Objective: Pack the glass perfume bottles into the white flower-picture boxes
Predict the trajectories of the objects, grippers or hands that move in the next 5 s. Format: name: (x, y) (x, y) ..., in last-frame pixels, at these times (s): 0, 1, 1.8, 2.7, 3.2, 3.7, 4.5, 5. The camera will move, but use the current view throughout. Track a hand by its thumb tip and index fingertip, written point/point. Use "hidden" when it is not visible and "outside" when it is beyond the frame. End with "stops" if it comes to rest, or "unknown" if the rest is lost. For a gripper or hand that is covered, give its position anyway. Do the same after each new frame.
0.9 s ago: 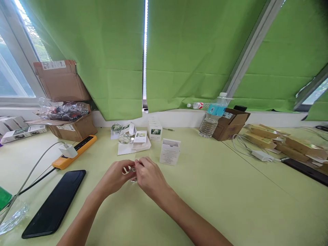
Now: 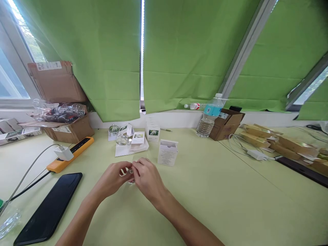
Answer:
round glass perfume bottle with reddish label: (131, 178) (135, 175) (134, 176) (133, 176) (135, 174) (136, 174) (139, 176) (157, 153)
gold perfume cap: hidden (145, 167) (135, 162) (134, 166) (134, 166) (136, 166) (139, 167) (165, 144)
left hand: (134, 173)/(134, 176) (135, 174)/(136, 172) (135, 174)/(135, 172) (135, 173)/(136, 174) (135, 179)/(135, 177) (137, 178)/(134, 179) (139, 180)/(137, 180) (138, 162)/(137, 159)
right hand: (135, 168)/(132, 169) (147, 157)/(143, 160) (139, 161)/(135, 155) (135, 168)/(130, 166) (143, 175)/(139, 160) (141, 175)/(137, 169) (140, 177)/(141, 174) (161, 154)/(162, 153)

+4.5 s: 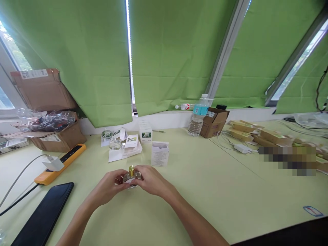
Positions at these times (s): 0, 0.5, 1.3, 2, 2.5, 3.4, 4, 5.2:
round glass perfume bottle with reddish label: (132, 179) (148, 155) (161, 141) (151, 151) (151, 153) (150, 157) (149, 157) hidden
gold perfume cap: (132, 170) (156, 146) (172, 139) (161, 147) (156, 149) (152, 152) (152, 153) hidden
white box with red flower picture: (160, 154) (160, 154) (161, 158) (151, 164) (151, 166) (151, 166) (151, 167) (149, 164)
left hand: (132, 183)/(130, 183) (131, 166)/(130, 163) (157, 159)/(156, 155) (147, 163)/(145, 152) (146, 164)/(144, 153) (147, 165)/(146, 155) stops
right hand: (133, 181)/(134, 178) (151, 156)/(153, 155) (167, 144)/(166, 141) (158, 154)/(156, 148) (156, 157)/(153, 150) (154, 160)/(150, 152) (153, 157)/(150, 156) (150, 162)/(150, 163)

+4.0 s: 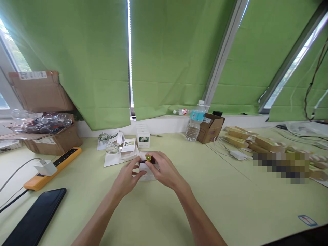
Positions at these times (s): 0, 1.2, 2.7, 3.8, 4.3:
left hand: (144, 170)/(144, 160) (144, 171)/(144, 161) (144, 167)/(146, 161) (143, 160)/(144, 158) (145, 165)/(147, 159)
right hand: (149, 163)/(147, 161) (147, 167)/(146, 168) (155, 162)/(151, 162) (156, 161)/(153, 155) (156, 162)/(152, 160)

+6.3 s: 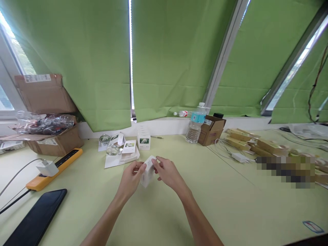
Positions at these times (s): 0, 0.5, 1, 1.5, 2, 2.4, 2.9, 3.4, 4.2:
white box with red flower picture: (148, 172) (150, 170) (153, 160) (145, 146) stops
white box with green flower picture: (129, 148) (129, 148) (129, 148) (129, 148) (129, 148) (129, 148) (129, 148) (129, 148) (132, 158)
flat white cardboard insert: (120, 160) (120, 160) (120, 160) (120, 160) (120, 160) (120, 160) (120, 159) (121, 162) (123, 174)
left hand: (145, 166)/(146, 169) (146, 172)/(146, 163) (140, 172)/(140, 173) (139, 173)/(139, 173) (137, 172)/(137, 172) (127, 172)/(124, 166) (127, 172)/(119, 164) (126, 176)/(119, 170) unknown
right hand: (152, 161)/(152, 168) (153, 173)/(152, 167) (157, 161)/(156, 152) (150, 148)/(150, 138) (149, 147)/(150, 135) (152, 148)/(150, 140) (139, 165)/(135, 158) (143, 164)/(139, 160) (141, 163)/(136, 161)

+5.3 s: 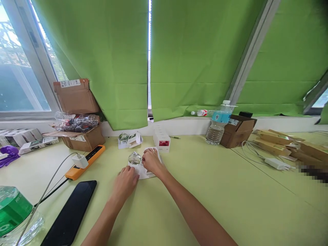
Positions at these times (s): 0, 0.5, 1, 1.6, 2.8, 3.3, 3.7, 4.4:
round glass perfume bottle with green label: (135, 159) (135, 159) (135, 159) (133, 159) (116, 163) stops
white box with green flower picture: (152, 153) (152, 155) (153, 158) (153, 158) (153, 158) (153, 158) (153, 156) (155, 160)
small greenish perfume cap: hidden hidden hidden hidden (125, 191) (114, 176) (116, 177) (118, 179)
left hand: (137, 176)/(135, 176) (137, 176)/(135, 175) (136, 173)/(135, 169) (135, 163)/(132, 156) (119, 166)/(113, 162) (112, 153)/(108, 154) (130, 159)/(128, 157) (155, 172)/(151, 164)
right hand: (145, 161)/(144, 162) (142, 169)/(143, 170) (146, 181)/(147, 182) (143, 183)/(143, 183) (126, 192)/(128, 191) (117, 182)/(115, 180) (141, 166)/(141, 166) (162, 164)/(162, 169)

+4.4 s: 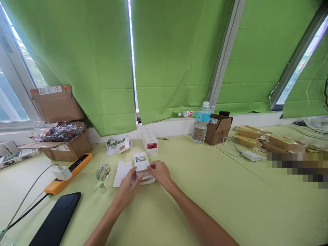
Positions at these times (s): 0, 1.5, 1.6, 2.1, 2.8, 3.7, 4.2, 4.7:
white box with green flower picture: (142, 163) (141, 162) (141, 163) (135, 161) stops
left hand: (141, 175)/(138, 168) (140, 167)/(139, 164) (140, 167)/(139, 164) (133, 165)/(135, 165) (134, 166)/(135, 167) (135, 166)/(136, 166) (133, 163)/(126, 155) (137, 167)/(136, 157)
right hand: (149, 167)/(150, 172) (150, 163)/(148, 164) (150, 163)/(147, 163) (145, 176)/(144, 158) (139, 184)/(145, 154) unknown

